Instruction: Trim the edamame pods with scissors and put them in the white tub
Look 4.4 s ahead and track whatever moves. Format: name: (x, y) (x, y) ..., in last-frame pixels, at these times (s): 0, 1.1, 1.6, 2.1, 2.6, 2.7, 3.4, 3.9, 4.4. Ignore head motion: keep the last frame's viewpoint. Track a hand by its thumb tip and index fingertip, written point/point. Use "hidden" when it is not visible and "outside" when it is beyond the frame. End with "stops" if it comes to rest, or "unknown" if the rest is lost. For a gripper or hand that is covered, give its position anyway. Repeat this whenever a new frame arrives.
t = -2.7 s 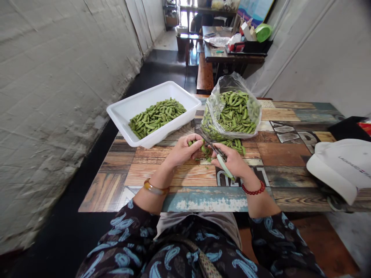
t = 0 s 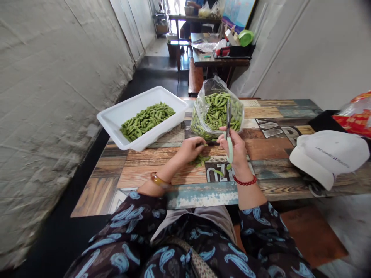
scissors with mint-green handles: (228, 135) (213, 140) (215, 138) (216, 136) (213, 138) (209, 139) (199, 150) stops
handful of green edamame pods: (201, 145) (189, 147) (192, 148) (193, 148) (197, 146) (195, 147) (182, 145) stops
left hand: (205, 146)/(207, 147) (190, 146)/(192, 134) (195, 146)/(197, 138) (195, 145)/(196, 140) (197, 146)/(200, 143) (196, 145)/(198, 146) (188, 140)/(189, 144) (190, 143)/(190, 148) (190, 143)/(189, 149)
right hand: (219, 139)/(220, 129) (203, 146)/(207, 135) (203, 144)/(208, 135) (205, 142)/(211, 134) (201, 144)/(206, 136) (198, 146)/(204, 137) (195, 160)/(194, 144) (195, 160)/(194, 145) (196, 159)/(196, 146)

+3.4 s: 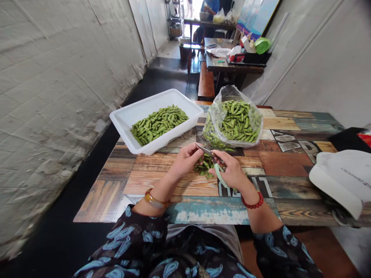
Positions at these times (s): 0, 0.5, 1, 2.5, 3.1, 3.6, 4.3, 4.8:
scissors with mint-green handles: (214, 160) (215, 161) (215, 161) (214, 160) (216, 159) (222, 155) (215, 160) (215, 160)
right hand: (209, 170)/(209, 152) (209, 170)/(209, 154) (210, 169)/(210, 155) (211, 169)/(209, 154) (212, 166)/(212, 152) (215, 161)/(217, 147) (211, 168)/(210, 153) (211, 168)/(210, 153)

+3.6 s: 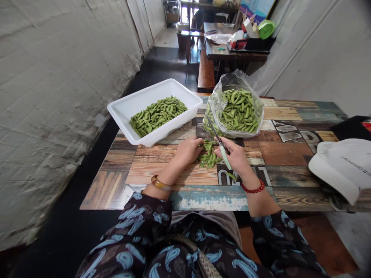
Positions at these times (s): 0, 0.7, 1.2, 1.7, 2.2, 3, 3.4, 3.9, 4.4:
scissors with mint-green handles: (221, 146) (214, 151) (214, 151) (217, 150) (225, 144) (217, 149) (215, 150) (222, 146) (221, 146)
handful of green edamame pods: (201, 145) (194, 142) (194, 142) (195, 140) (207, 147) (194, 139) (195, 140) (190, 141) (204, 149)
left hand: (203, 148)/(203, 147) (203, 142)/(205, 143) (204, 143)/(206, 145) (201, 142)/(200, 141) (211, 150)/(207, 148) (205, 138)/(203, 138) (206, 141)/(204, 144) (194, 134)/(192, 134) (206, 151)/(208, 150)
right hand: (214, 152)/(216, 138) (210, 159)/(209, 144) (210, 159)/(209, 145) (212, 155)/(213, 142) (217, 149)/(219, 135) (211, 156)/(212, 142) (211, 158)/(210, 144) (214, 151)/(216, 138) (213, 152)/(215, 138)

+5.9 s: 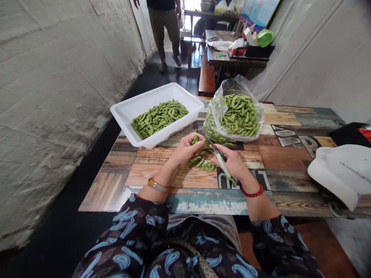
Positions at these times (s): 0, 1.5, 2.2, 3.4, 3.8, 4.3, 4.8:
scissors with mint-green handles: (217, 152) (224, 146) (223, 147) (215, 151) (215, 152) (214, 152) (224, 144)
handful of green edamame pods: (195, 141) (206, 140) (198, 143) (202, 143) (199, 144) (197, 145) (206, 147)
left hand: (207, 142)/(203, 143) (211, 145)/(209, 145) (203, 145)/(198, 144) (202, 142)/(200, 141) (200, 141)/(197, 141) (199, 141)/(195, 142) (208, 146)/(207, 144)
right hand: (211, 160)/(211, 146) (217, 152)/(217, 140) (216, 153)/(217, 140) (211, 159)/(212, 146) (211, 160)/(211, 147) (211, 159)/(211, 147) (212, 152)/(216, 141)

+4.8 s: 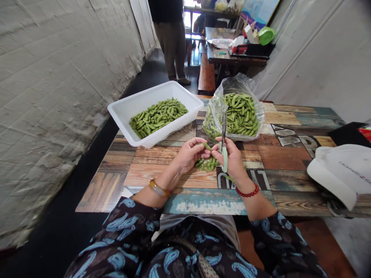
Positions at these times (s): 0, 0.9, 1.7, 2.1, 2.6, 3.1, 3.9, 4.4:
scissors with mint-green handles: (224, 144) (219, 149) (213, 153) (227, 146) (224, 145) (220, 148) (213, 151) (214, 151)
handful of green edamame pods: (206, 147) (200, 149) (196, 149) (187, 141) (202, 141) (189, 139) (197, 145) (197, 143)
left hand: (208, 146)/(207, 143) (206, 142)/(203, 146) (205, 145)/(201, 145) (188, 132)/(189, 135) (204, 144)/(204, 143) (195, 136)/(190, 135) (207, 141)/(202, 143) (208, 142)/(202, 144)
right hand: (212, 152)/(216, 140) (212, 156)/(215, 141) (209, 162)/(208, 148) (218, 150)/(218, 139) (216, 151)/(218, 139) (213, 155)/(214, 142) (209, 160)/(210, 146) (208, 161)/(209, 147)

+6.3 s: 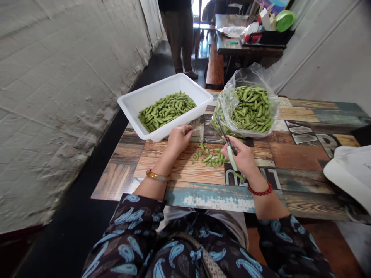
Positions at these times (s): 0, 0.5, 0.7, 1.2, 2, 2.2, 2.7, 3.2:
scissors with mint-green handles: (228, 145) (227, 143) (228, 144) (226, 147) (218, 148) (220, 149) (221, 148) (219, 151)
handful of green edamame pods: (187, 132) (192, 137) (196, 133) (198, 138) (194, 145) (200, 148) (197, 142) (202, 145)
left hand: (193, 132)/(194, 130) (194, 139)/(194, 139) (204, 135)/(198, 137) (208, 141)/(205, 141) (202, 133)/(203, 136) (208, 136)/(208, 146) (203, 133)/(205, 137) (208, 140)/(206, 150)
right hand: (221, 151)/(223, 137) (221, 150)/(223, 137) (221, 151)/(222, 137) (218, 154)/(219, 139) (215, 156)/(215, 143) (216, 156)/(216, 142) (216, 155)/(217, 141) (215, 158)/(215, 145)

